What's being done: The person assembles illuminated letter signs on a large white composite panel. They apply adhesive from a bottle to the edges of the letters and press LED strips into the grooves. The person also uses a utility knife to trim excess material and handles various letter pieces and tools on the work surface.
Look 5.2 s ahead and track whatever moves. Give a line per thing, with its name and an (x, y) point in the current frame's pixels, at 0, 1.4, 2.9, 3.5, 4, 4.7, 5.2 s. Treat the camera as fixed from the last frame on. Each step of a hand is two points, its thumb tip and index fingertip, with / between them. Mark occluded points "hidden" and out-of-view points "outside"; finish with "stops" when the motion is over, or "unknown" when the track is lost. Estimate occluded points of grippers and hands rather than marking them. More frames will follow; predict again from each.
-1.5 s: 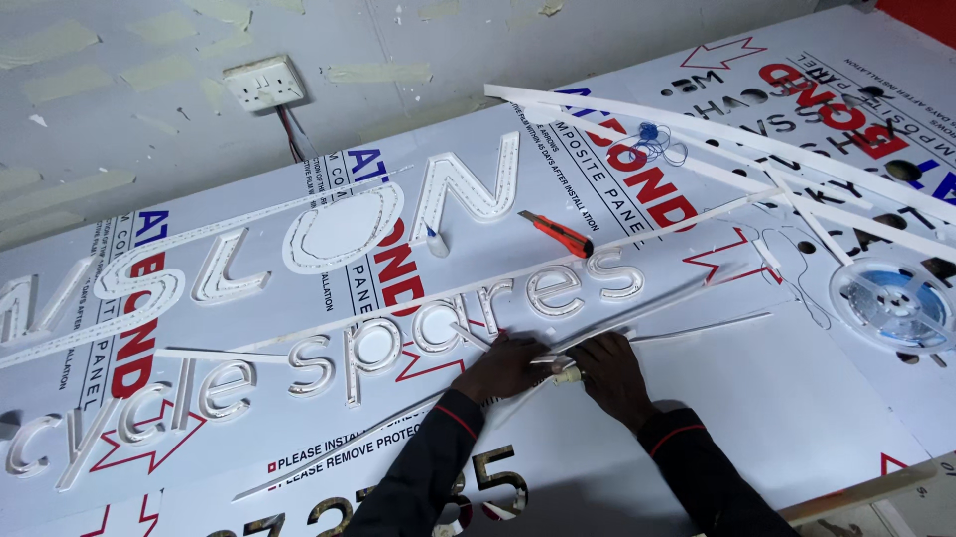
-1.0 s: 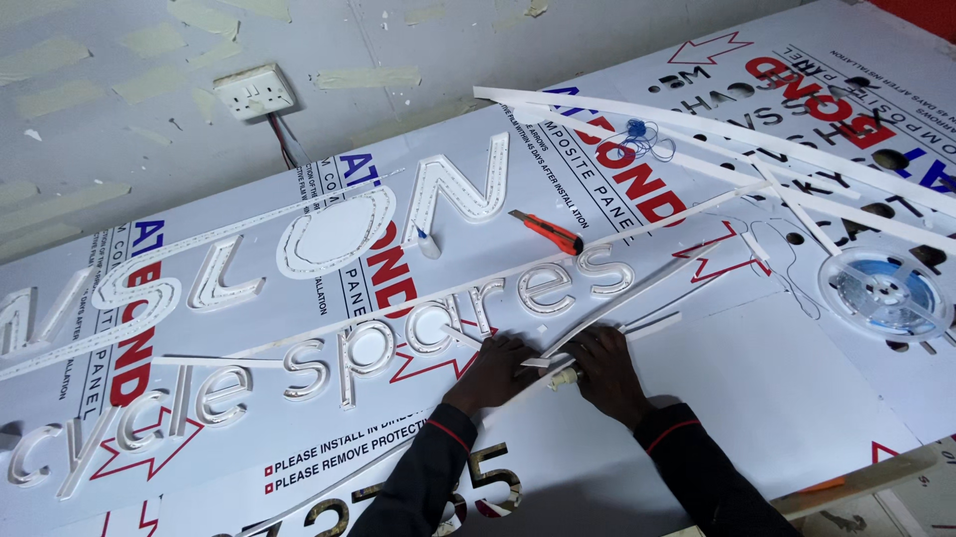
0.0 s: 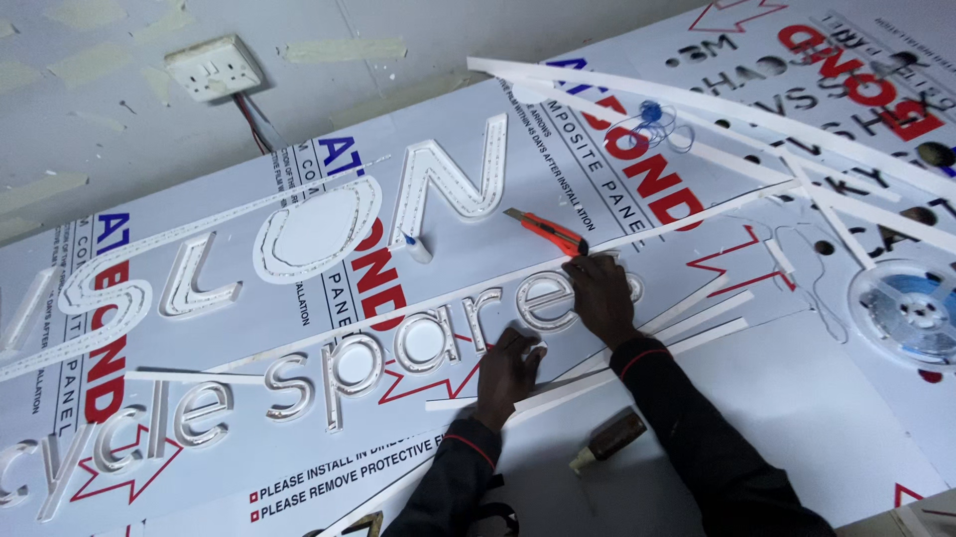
small white plastic offcut: (538, 352) (532, 339) (534, 326) (619, 306) (619, 257) (619, 196) hidden
left hand: (545, 349)/(539, 342) (528, 331)/(524, 334) (530, 323)/(536, 326) (611, 310)/(612, 307) (572, 205)/(565, 193) (609, 193)/(610, 185) (532, 347)/(520, 339)
right hand: (575, 280)/(564, 268) (603, 285)/(593, 283) (600, 331)/(600, 326) (610, 282)/(610, 287) (588, 208)/(584, 206) (618, 186)/(619, 187) (829, 230)/(780, 211)

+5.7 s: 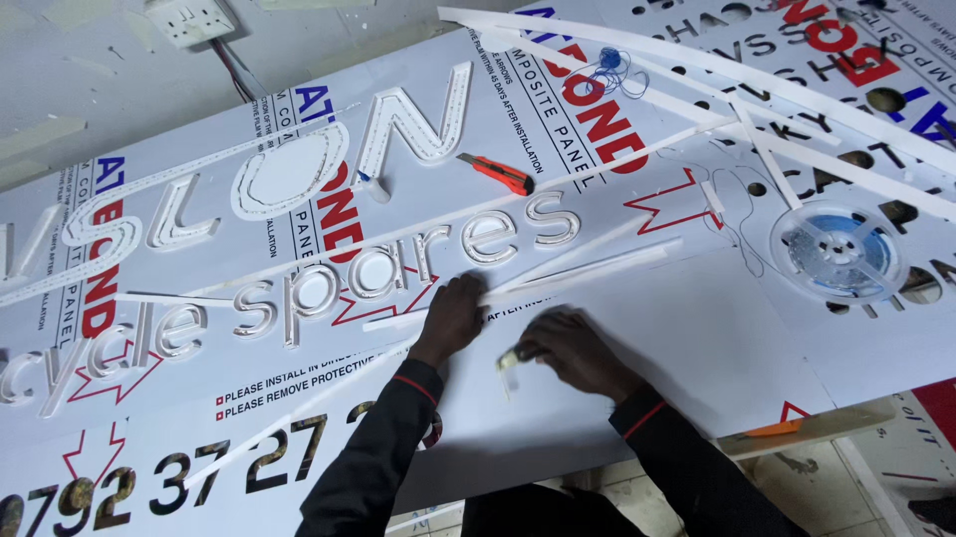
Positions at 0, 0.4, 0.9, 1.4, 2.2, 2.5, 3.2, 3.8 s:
brown spray bottle: (524, 352) (548, 298) (557, 286) (576, 287) (579, 285) (580, 285) (342, 251) (340, 247)
bunch of white plastic strips: (490, 298) (460, 289) (332, 257) (179, 149) (270, 257) (226, 264) (156, 276) (174, 280)
left hand: (486, 310)/(483, 293) (434, 310)/(445, 285) (317, 270)/(314, 255) (149, 155)/(136, 143) (291, 257)/(287, 240) (233, 272)/(234, 258) (177, 268)/(186, 268) (203, 282)/(197, 268)
right hand: (529, 359)/(516, 334) (537, 305)/(555, 283) (534, 289)/(550, 277) (555, 293)/(573, 283) (558, 292)/(578, 281) (550, 291)/(577, 290) (317, 259)/(334, 240) (315, 260)/(329, 236)

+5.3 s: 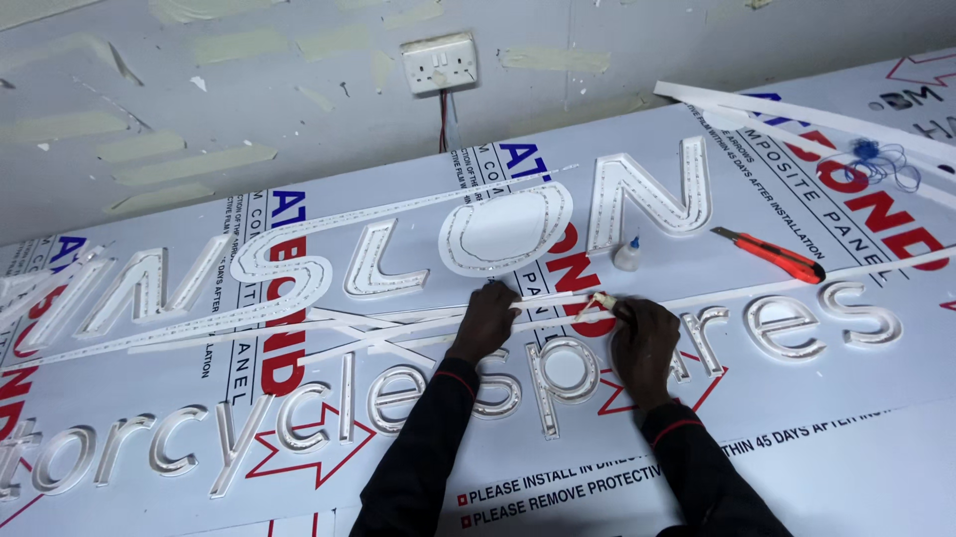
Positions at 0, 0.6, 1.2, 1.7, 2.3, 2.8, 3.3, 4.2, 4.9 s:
small glue bottle with blue nozzle: (627, 255) (627, 255) (627, 255) (630, 255) (631, 257) (630, 256) (648, 265) (603, 197) (605, 193)
bunch of white plastic strips: (426, 321) (410, 322) (406, 324) (413, 316) (424, 309) stops
long white plastic strip: hidden hidden hidden hidden (380, 221) (392, 212) (388, 210) (420, 185) (427, 185)
left hand: (519, 308)/(518, 297) (491, 304)/(489, 292) (492, 309)/(489, 295) (489, 294)/(496, 275) (522, 184)/(525, 173) (520, 180)/(518, 178) (535, 182)/(537, 178) (544, 193)/(558, 183) (560, 194)/(569, 188)
right hand: (619, 320)/(621, 301) (619, 323)/(607, 303) (619, 270)/(655, 230) (608, 258)/(614, 245) (617, 261)/(619, 250) (617, 260)/(619, 250) (621, 262)/(628, 261) (583, 197)/(589, 195) (592, 195)/(592, 187)

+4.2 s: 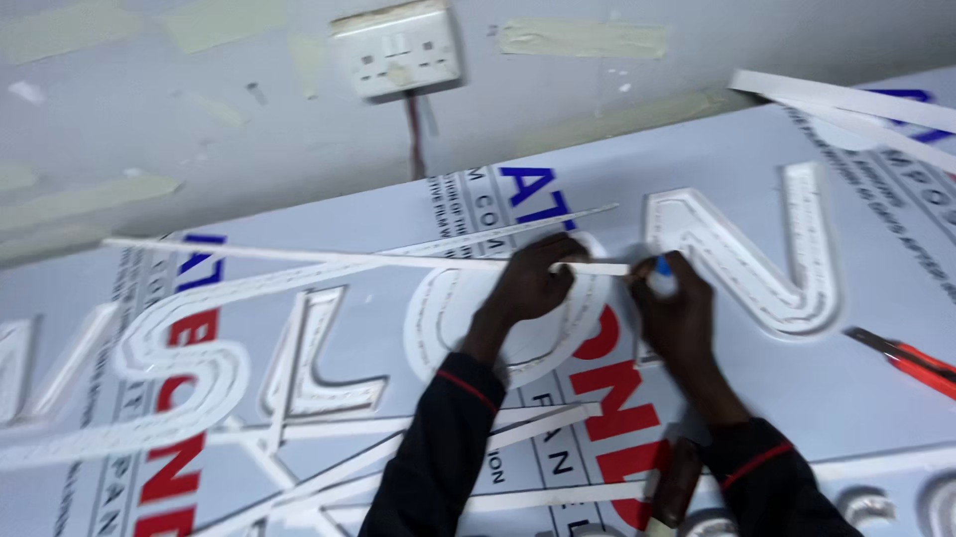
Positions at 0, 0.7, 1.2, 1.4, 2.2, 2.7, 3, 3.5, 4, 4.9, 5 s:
small glue bottle with blue nozzle: (662, 277) (665, 272) (669, 272) (666, 272) (687, 258) (684, 246) (680, 250) (672, 250) (658, 248) (607, 247) (605, 249)
long white plastic strip: (366, 258) (380, 253) (326, 252) (323, 255) (363, 256) (377, 259) (378, 258) (367, 259) (365, 260) (330, 260) (329, 263)
left hand: (565, 267)/(588, 252) (590, 270)/(605, 259) (508, 235)/(521, 226) (525, 240)/(541, 232) (548, 236)/(548, 237) (548, 234)/(551, 230) (545, 232)/(547, 232) (541, 237)/(550, 237) stops
right hand: (628, 277)/(639, 274) (643, 274)/(644, 262) (634, 267)/(646, 260) (635, 270)/(643, 262) (659, 252)/(680, 244) (672, 255)/(702, 218) (669, 258)/(690, 225) (664, 260)/(679, 228) (646, 261)/(668, 237) (597, 247)/(604, 233) (596, 249)/(602, 235)

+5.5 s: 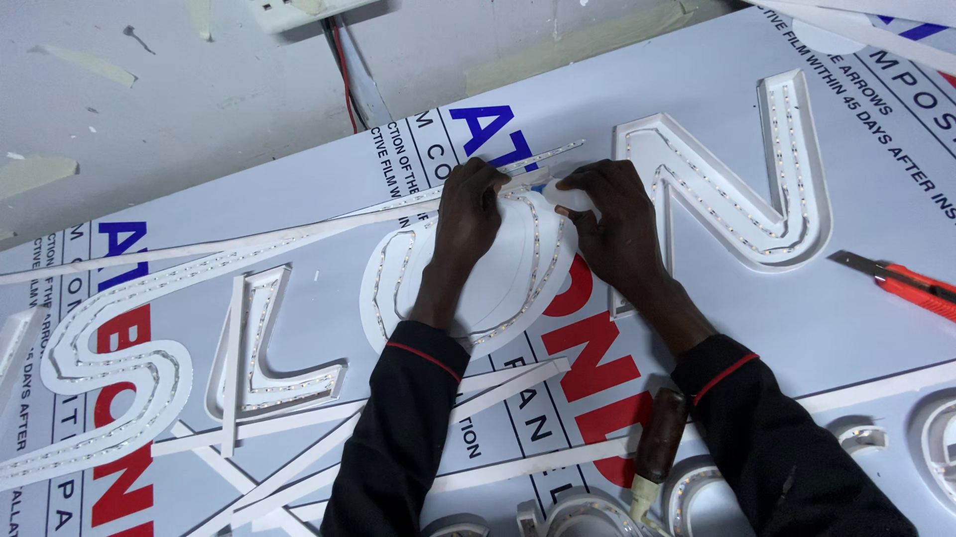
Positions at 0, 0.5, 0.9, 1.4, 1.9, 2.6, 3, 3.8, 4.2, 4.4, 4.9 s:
brown spray bottle: (657, 445) (657, 445) (657, 445) (657, 445) (657, 445) (657, 445) (657, 445) (657, 445) (657, 445) (657, 445) (733, 343)
small glue bottle with blue nozzle: (569, 195) (589, 188) (598, 185) (603, 178) (615, 166) (622, 163) (623, 154) (593, 177) (593, 169) stops
long white plastic strip: (269, 236) (286, 236) (291, 236) (300, 233) (317, 232) (323, 231) (319, 232) (303, 229) (275, 251) (277, 251) (291, 257)
right hand: (568, 200)/(559, 185) (581, 189)/(581, 174) (594, 181)/(601, 163) (600, 170)/(615, 160) (615, 161)/(630, 155) (621, 157)/(635, 151) (620, 160)/(642, 150) (588, 197)/(608, 170) (649, 216)/(662, 144) (691, 373)/(639, 334) (710, 374)/(746, 327)

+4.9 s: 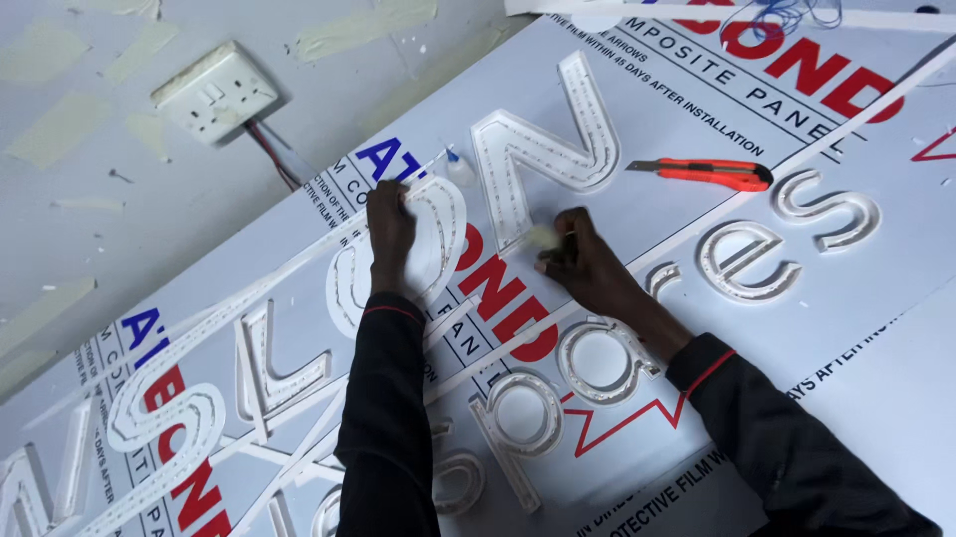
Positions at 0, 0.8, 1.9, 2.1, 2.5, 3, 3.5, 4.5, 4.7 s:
brown spray bottle: (553, 243) hidden hidden hidden hidden (441, 188) (453, 232) (446, 250) (455, 279)
long white plastic strip: (261, 286) (245, 277) (238, 285) (240, 282) (220, 296) (226, 290) (236, 283) stops
right hand: (538, 265)/(549, 229) (403, 173)/(445, 197) (416, 162)/(437, 204) (413, 158)/(432, 206) (411, 166)/(430, 210) (428, 172)/(448, 215) (429, 238)/(450, 230) (439, 253)/(444, 237) (438, 248)/(444, 239)

